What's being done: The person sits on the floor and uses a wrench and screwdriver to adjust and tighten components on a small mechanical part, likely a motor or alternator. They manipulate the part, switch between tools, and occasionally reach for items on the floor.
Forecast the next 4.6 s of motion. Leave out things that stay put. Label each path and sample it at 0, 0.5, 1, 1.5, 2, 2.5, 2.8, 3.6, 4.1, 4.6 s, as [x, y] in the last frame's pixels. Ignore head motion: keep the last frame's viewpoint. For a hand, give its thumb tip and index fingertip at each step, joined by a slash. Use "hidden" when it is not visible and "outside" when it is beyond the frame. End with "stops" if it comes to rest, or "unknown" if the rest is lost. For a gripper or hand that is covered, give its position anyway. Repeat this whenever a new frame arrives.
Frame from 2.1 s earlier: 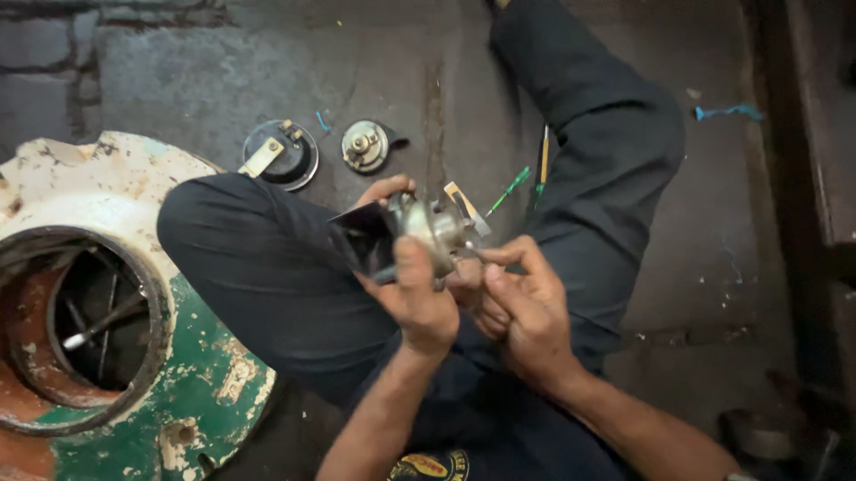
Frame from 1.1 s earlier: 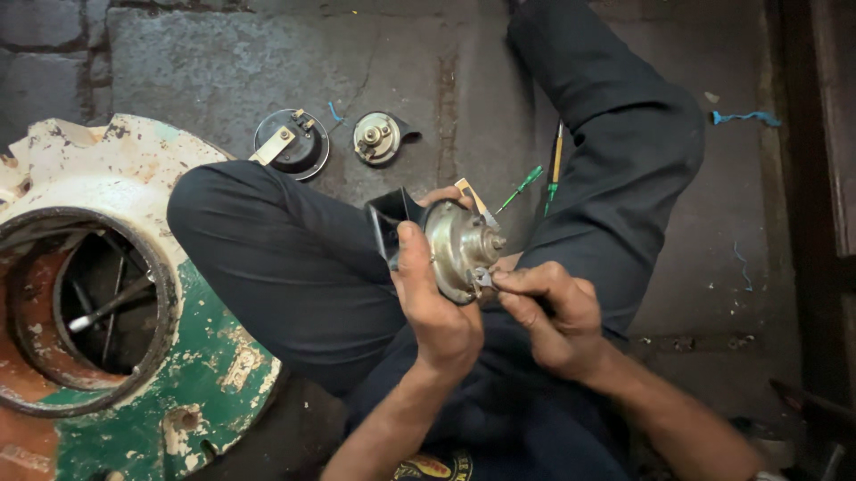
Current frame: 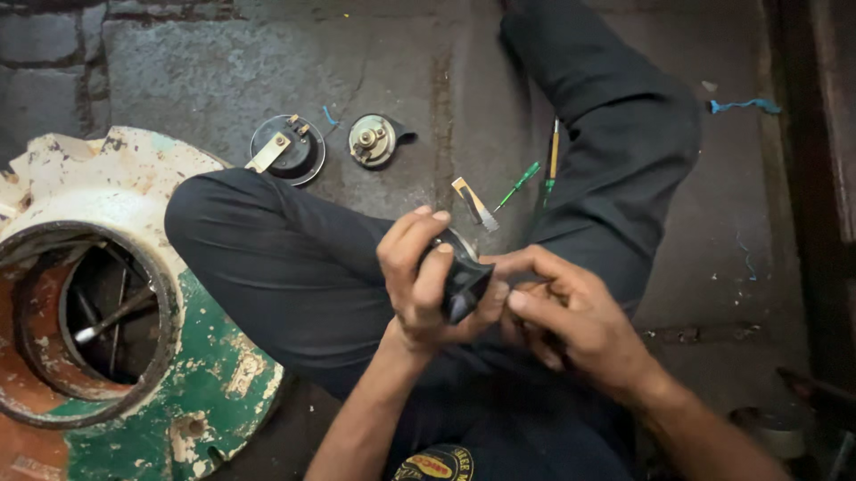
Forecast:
black and silver snail horn: [459, 277] [472, 258] [476, 262] [479, 249] [482, 236] [474, 236] [472, 242] [495, 237] [484, 250] [478, 240]
small silver combination wrench: hidden [521, 221] [583, 251] [545, 326] [550, 286] [557, 216] [539, 293] [542, 222] [542, 312] [548, 236]
left hand: [505, 270]/[447, 243] [484, 256]/[472, 234] [467, 229]/[488, 221] [475, 224]/[480, 236] [493, 220]/[470, 224] [489, 232]/[459, 211] [488, 239]/[474, 215] [518, 247]/[478, 217] [492, 243]/[482, 238] [496, 242]/[465, 224]
right hand: [524, 301]/[494, 276] [532, 234]/[516, 246] [600, 228]/[573, 244] [532, 354]/[532, 327] [532, 295]/[535, 283] [571, 181]/[554, 217] [524, 297]/[523, 287] [539, 208]/[539, 245] [527, 313]/[526, 300] [555, 205]/[540, 234]

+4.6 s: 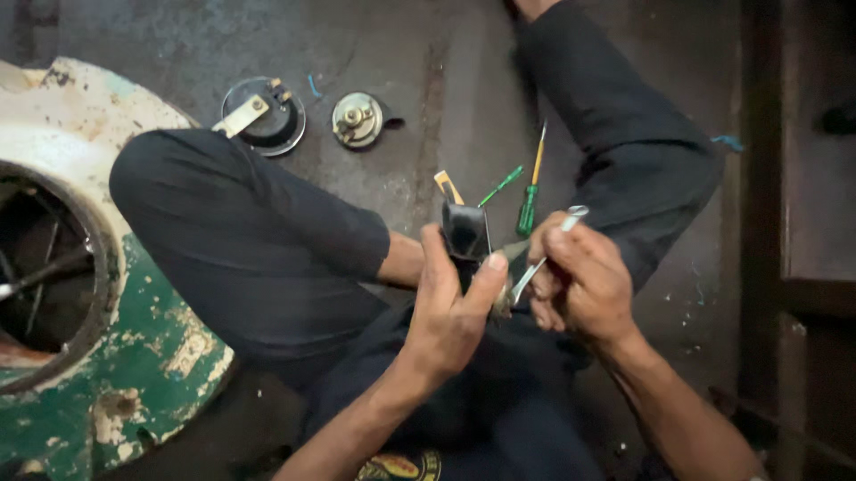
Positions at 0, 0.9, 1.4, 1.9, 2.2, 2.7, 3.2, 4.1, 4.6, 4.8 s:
black and silver snail horn: [475, 254] [473, 267] [493, 265] [491, 265] [488, 266] [482, 267] [452, 283] [444, 289] [438, 286] [438, 280]
small silver combination wrench: [544, 258] [528, 348] [567, 325] [558, 301] [552, 294] [536, 283] [549, 299] [542, 321] [528, 346] [513, 357]
left hand: [495, 259]/[461, 233] [489, 258]/[468, 247] [514, 277]/[485, 248] [517, 280]/[482, 242] [515, 282]/[484, 253] [506, 289]/[482, 253] [398, 242]/[469, 234] [399, 244]/[454, 242] [393, 244]/[447, 244] [388, 241]/[445, 237]
right hand: [556, 227]/[536, 255] [500, 353]/[514, 334] [554, 314]/[545, 314] [553, 290]/[536, 303] [553, 283]/[532, 300] [544, 259]/[526, 285] [600, 314]/[561, 301] [555, 318]/[533, 319] [525, 353]/[519, 345] [493, 368]/[497, 358]

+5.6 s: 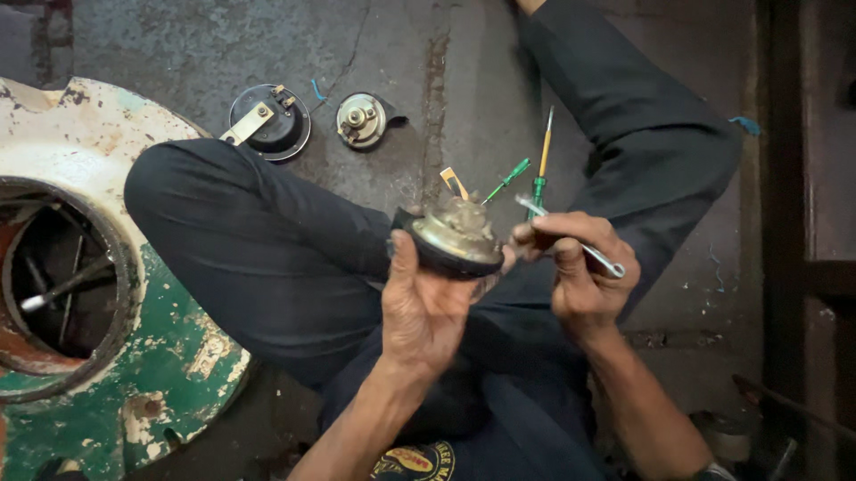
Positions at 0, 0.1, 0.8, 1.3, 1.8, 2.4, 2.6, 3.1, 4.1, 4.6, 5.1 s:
black and silver snail horn: [452, 238] [466, 230] [470, 175] [448, 167] [447, 174] [453, 183] [452, 182] [448, 182] [440, 172] [439, 173] [437, 162]
small silver combination wrench: [571, 238] [567, 224] [506, 139] [501, 135] [483, 153] [478, 164] [473, 162] [465, 157] [449, 135] [447, 136] [456, 124]
green-handled screwdriver with yellow shaft: [543, 163] [543, 163] [543, 163] [543, 163] [543, 163] [543, 163] [543, 163] [543, 163] [543, 163] [544, 186] [488, 187]
grey-green slide sandal: hidden hidden hidden hidden hidden [647, 76] [647, 76] [653, 56] [663, 21] [688, 31] [688, 31]
left hand: [395, 236]/[443, 205] [430, 250]/[444, 211] [479, 195]/[470, 150] [464, 165]/[452, 148] [462, 177]/[450, 152] [469, 186]/[458, 167] [466, 185]/[457, 165] [464, 179]/[450, 168] [459, 170]/[438, 163] [459, 173]/[437, 165] [454, 165]/[432, 151]
right hand: [557, 239]/[542, 217] [566, 229]/[544, 201] [502, 129]/[483, 147] [511, 124]/[489, 138] [500, 128]/[485, 152] [478, 144]/[480, 164] [470, 145]/[468, 170] [618, 70]/[617, 62] [652, 49]/[671, 38] [529, 208]/[554, 207] [501, 212]/[502, 197]

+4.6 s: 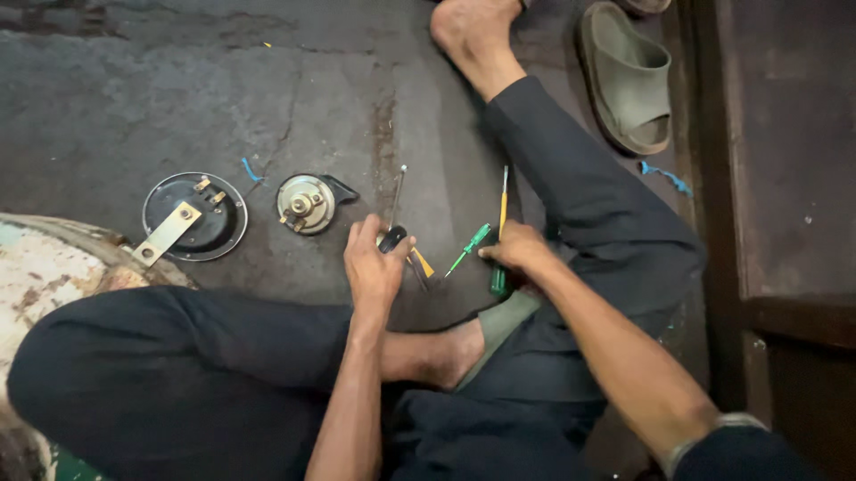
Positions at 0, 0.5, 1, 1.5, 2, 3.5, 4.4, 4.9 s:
black and silver snail horn: [391, 240] [388, 226] [380, 214] [384, 212] stops
small silver combination wrench: [397, 198] [407, 184] [392, 167] [398, 168] [400, 170] [401, 169] [408, 170] [408, 168]
green-handled screwdriver with yellow shaft: [503, 227] [446, 277] [446, 311] [447, 307] [453, 297] [452, 282] [456, 281] [459, 289]
left hand: [413, 239]/[388, 232] [407, 227]/[382, 214] [401, 219]/[375, 206] [403, 220]/[378, 206] [401, 221]/[380, 206] stops
right hand: [488, 252]/[513, 246] [461, 287]/[461, 266] [459, 315]/[464, 290] [456, 311]/[468, 285] [468, 303]/[472, 275] [471, 279]/[475, 280] [474, 272]/[476, 290] [481, 271]/[467, 296]

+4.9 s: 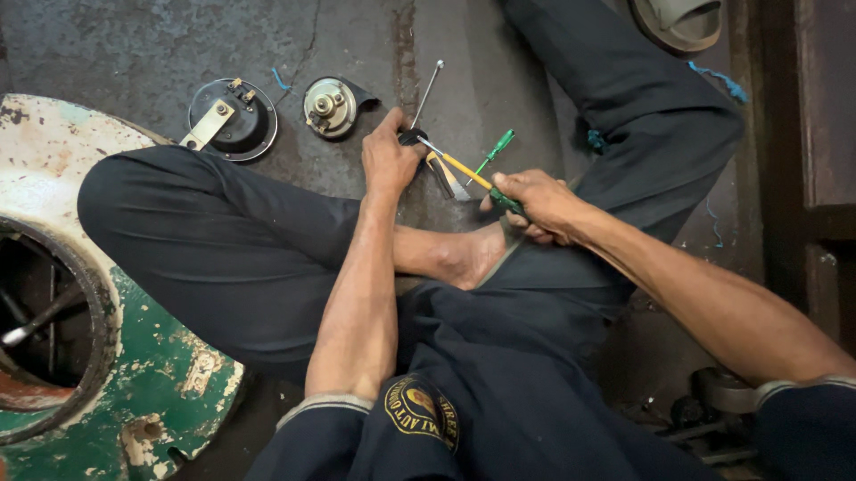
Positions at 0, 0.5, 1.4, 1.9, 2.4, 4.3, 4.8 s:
green-handled screwdriver with yellow shaft: [473, 176] [463, 179] [471, 191] [476, 189] [473, 184] [589, 85] [551, 88]
right hand: [499, 176]/[489, 208] [486, 187]/[484, 211] [480, 208]/[501, 208] [481, 206]/[501, 213] [482, 200]/[504, 215] outside outside

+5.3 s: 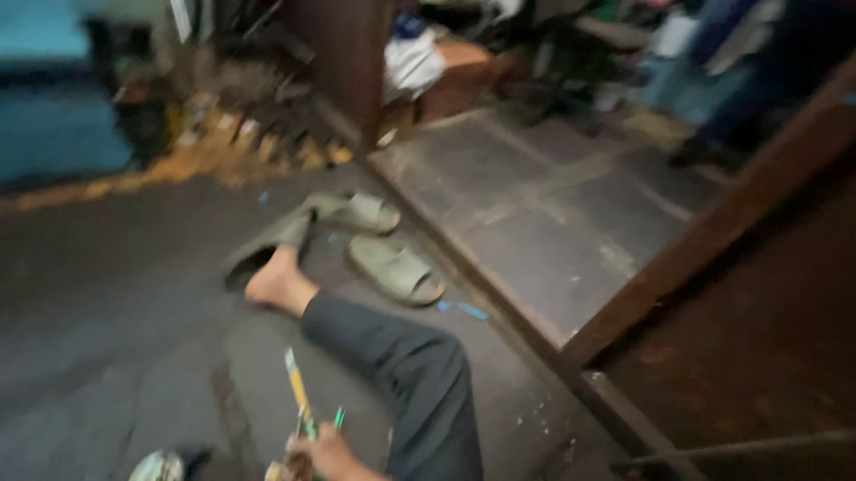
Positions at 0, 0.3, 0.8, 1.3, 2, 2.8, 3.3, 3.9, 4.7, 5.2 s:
black and silver snail horn: hidden outside outside outside outside outside outside outside outside [268, 465]
small silver combination wrench: hidden [278, 457] outside outside outside hidden hidden hidden [261, 443] [273, 427]
green-handled screwdriver with yellow shaft: [301, 398] [289, 419] [277, 445] [274, 447] [262, 453] [259, 449] [259, 445] [254, 465] [271, 440] [278, 416]
left hand: outside/[250, 459] outside outside outside outside outside outside outside [272, 430]/[258, 439] [266, 416]/[248, 426]
right hand: [293, 406]/[297, 416] [273, 446]/[272, 455] [268, 472]/[268, 479] [269, 472]/outside outside outside outside outside [251, 479]/[260, 471] [270, 447]/[286, 438]

